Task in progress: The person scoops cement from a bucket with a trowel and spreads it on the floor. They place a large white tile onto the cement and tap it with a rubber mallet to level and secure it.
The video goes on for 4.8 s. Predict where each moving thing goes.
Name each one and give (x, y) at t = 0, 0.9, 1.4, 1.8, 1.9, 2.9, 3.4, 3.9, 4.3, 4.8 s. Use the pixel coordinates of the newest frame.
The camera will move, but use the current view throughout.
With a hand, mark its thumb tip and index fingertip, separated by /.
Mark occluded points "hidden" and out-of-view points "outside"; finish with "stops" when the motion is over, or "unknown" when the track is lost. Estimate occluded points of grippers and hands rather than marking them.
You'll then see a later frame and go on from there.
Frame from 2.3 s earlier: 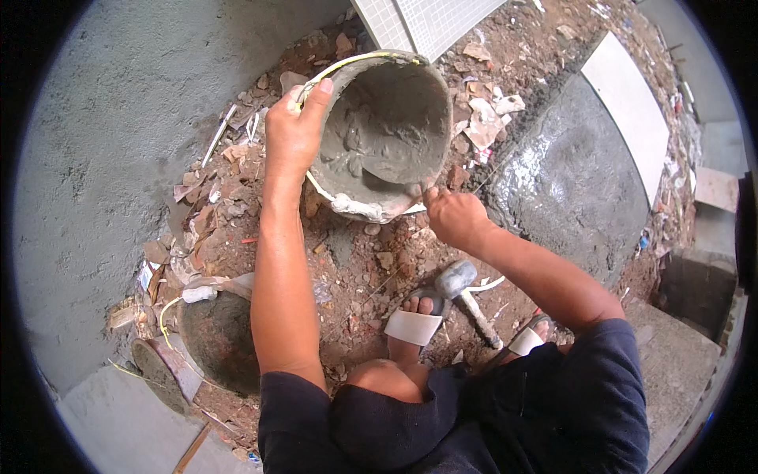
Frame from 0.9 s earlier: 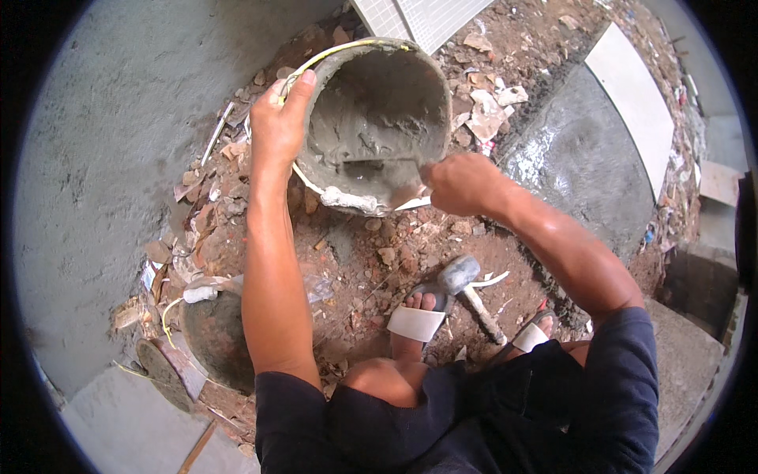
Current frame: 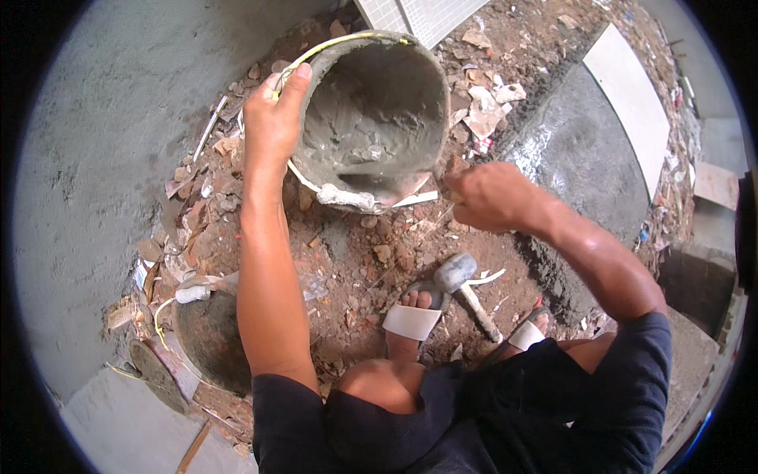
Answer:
cement bucket with yellow handle (wet mortar): (366, 122) (378, 126) (336, 113) (279, 114) (309, 108) stops
trowel with wooden handle: (391, 184) (375, 159) (554, 208) (601, 186) (590, 187) (628, 216) (580, 95) (635, 220) (610, 155) (561, 141)
left hand: (305, 64)/(303, 72) (340, 74)/(331, 79) (219, 88)/(219, 97) (176, 133)/(167, 150) (173, 125)/(143, 142) (432, 105)/(412, 82) (443, 114)/(425, 86) (430, 108)/(411, 80) (433, 112)/(412, 82) unknown
right hand: (464, 199)/(462, 194) (422, 179)/(429, 179) (580, 243)/(576, 246) (606, 230)/(610, 224) (598, 225)/(602, 225) (631, 221)/(620, 226) (584, 110)/(581, 121) (634, 229)/(629, 240) (622, 178)/(618, 190) (584, 159)/(581, 167)

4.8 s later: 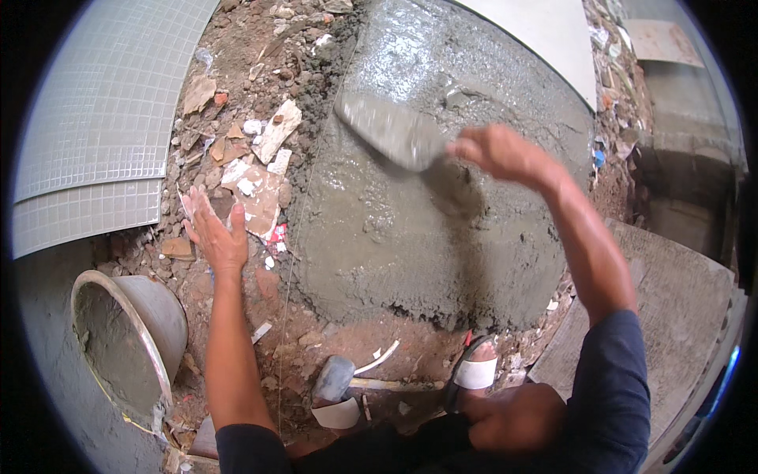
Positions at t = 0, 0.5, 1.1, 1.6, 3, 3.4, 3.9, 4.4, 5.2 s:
trowel with wooden handle: (400, 134) (490, 94) (446, 270) (478, 261) (550, 237) (580, 131) (586, 141) (459, 51) (542, 160)
right hand: (448, 147)/(457, 148) (517, 117)/(513, 129) (473, 309)/(481, 293) (495, 312)/(505, 288) (567, 265)/(572, 258) (594, 153)/(596, 145) (587, 154)/(578, 163) (465, 77)/(457, 75) (557, 194)/(562, 185)

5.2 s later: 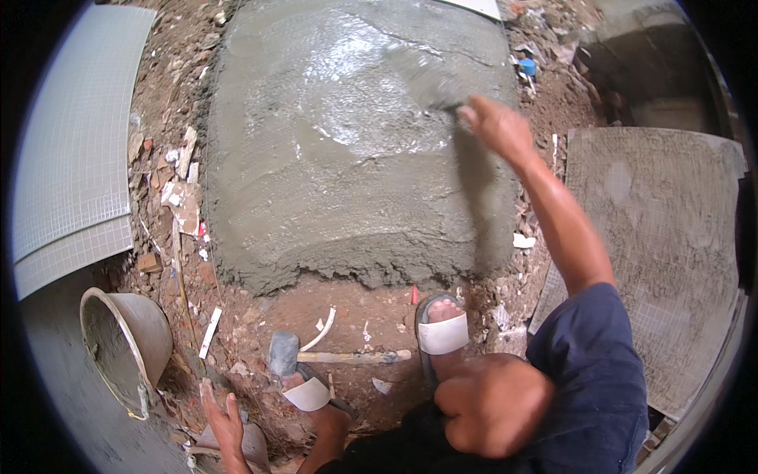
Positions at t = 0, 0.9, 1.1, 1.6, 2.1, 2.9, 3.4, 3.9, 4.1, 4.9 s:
trowel with wooden handle: (432, 83) (507, 177) (490, 215) (457, 238) (257, 239) (267, 145) (351, 82) (485, 127) (389, 122) (321, 121)
left hand: (228, 399)/(205, 384) (222, 352)/(201, 328) (210, 343)/(191, 321) (195, 325)/(179, 303) (192, 327)/(173, 307) (238, 332)/(230, 316) (228, 333)/(217, 319) (219, 321)/(207, 306) (218, 320)/(204, 305) (208, 340)/(192, 325)
right hand: (463, 110)/(471, 101) (533, 218)/(532, 218) (502, 258)/(502, 257) (446, 267)/(445, 277) (281, 277)/(304, 265) (309, 163)/(315, 143) (369, 92)/(387, 88) (499, 152)/(500, 166) (411, 152)/(420, 151) (361, 153)/(380, 159)

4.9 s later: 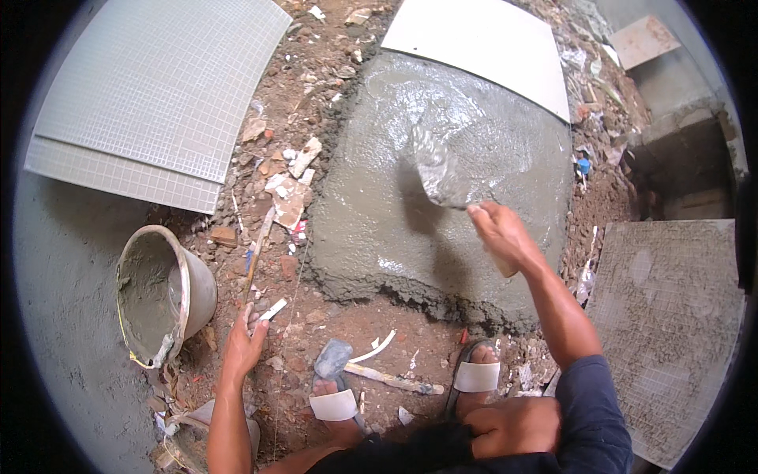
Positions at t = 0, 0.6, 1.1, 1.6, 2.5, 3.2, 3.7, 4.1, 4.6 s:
trowel with wooden handle: (441, 175) (504, 173) (495, 219) (489, 207) (422, 53) (578, 127) (610, 154) (616, 174) (526, 229)
left hand: (264, 323)/(248, 306) (254, 316)/(240, 298) (266, 302)/(255, 287) (276, 215)/(257, 200) (277, 213)/(252, 202) (260, 210)/(237, 201) (260, 206)/(238, 198) (258, 206)/(236, 198) (314, 229)/(295, 214)
right hand: (467, 207)/(473, 216) (511, 240)/(524, 237) (509, 272)/(522, 267) (510, 255)/(523, 254) (455, 71)/(461, 69) (601, 154)/(603, 143) (613, 179)/(620, 177) (614, 213)/(619, 219) (557, 276)/(560, 264)

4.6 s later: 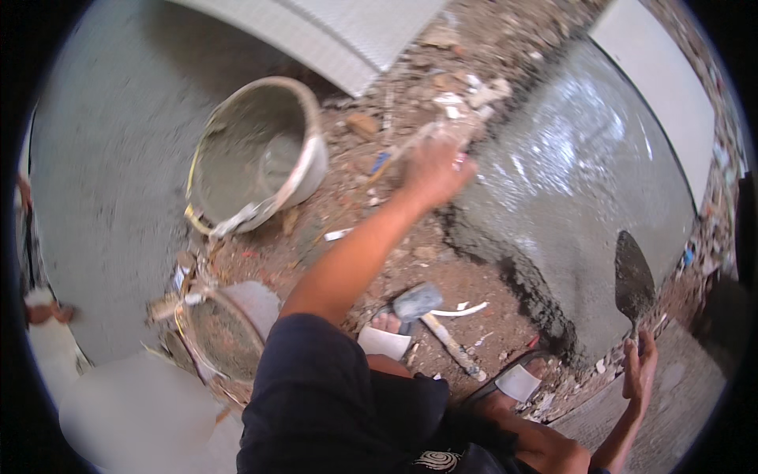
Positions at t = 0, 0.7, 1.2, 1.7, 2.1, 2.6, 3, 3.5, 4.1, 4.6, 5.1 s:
trowel with wooden handle: (634, 282) (215, 324) (248, 338) (284, 322) (642, 324) (669, 338) (703, 261) (697, 242) (696, 238) (695, 241) (692, 248)
left hand: (469, 167)/(452, 141) (226, 374)/(236, 360) (212, 369)/(223, 355) (206, 300)/(200, 297) (330, 262)/(335, 243) (564, 389)/(549, 374) (574, 403)/(565, 389) (580, 408)/(571, 393) (578, 408)/(567, 391) (573, 410)/(566, 392) (579, 406)/(569, 390)
right hand: (633, 339)/(638, 330) (242, 325)/(240, 306) (268, 341)/(272, 330) (376, 367)/(388, 335) (630, 380)/(632, 364) (657, 369)/(653, 362) (683, 295)/(688, 292) (695, 258)/(687, 255) (699, 252)/(691, 254) (697, 251)/(691, 261) (689, 271)/(679, 268)

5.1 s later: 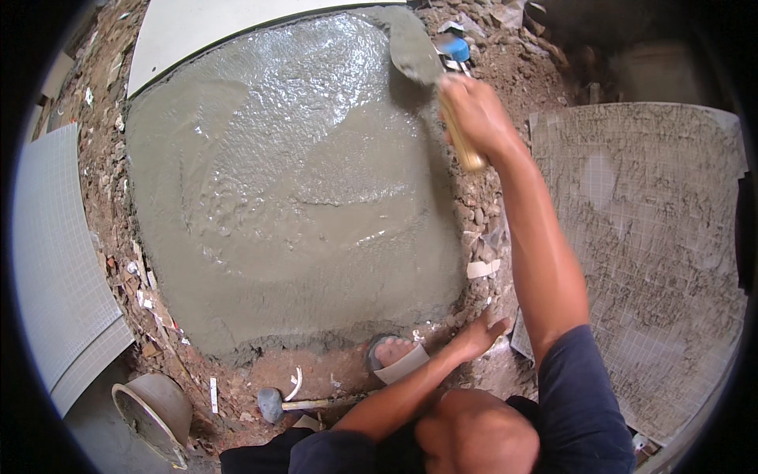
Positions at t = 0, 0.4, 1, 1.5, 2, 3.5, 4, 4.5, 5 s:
trowel with wooden handle: (417, 57) (421, 63) (443, 59) (407, 50) (340, 249) hidden hidden hidden hidden
large tile with cement-smeared back: (640, 255) (640, 255) (640, 255) (640, 255) (640, 255) (640, 255) (640, 255) (660, 286) (647, 293)
left hand: (507, 321)/(490, 303) (502, 321)/(493, 304) (483, 328)/(477, 320) (473, 322)/(458, 311) (281, 424)/(272, 405) outside/(151, 451) (172, 434)/(161, 389) (290, 451)/(272, 397) outside/(594, 471)
right hand: (445, 85)/(436, 95) (438, 89)/(432, 98) (485, 79)/(474, 85) (452, 77)/(449, 88) (412, 259)/(417, 249) (193, 451)/(171, 429) (656, 436)/(660, 422) (665, 425)/(666, 400) outside/(625, 444)

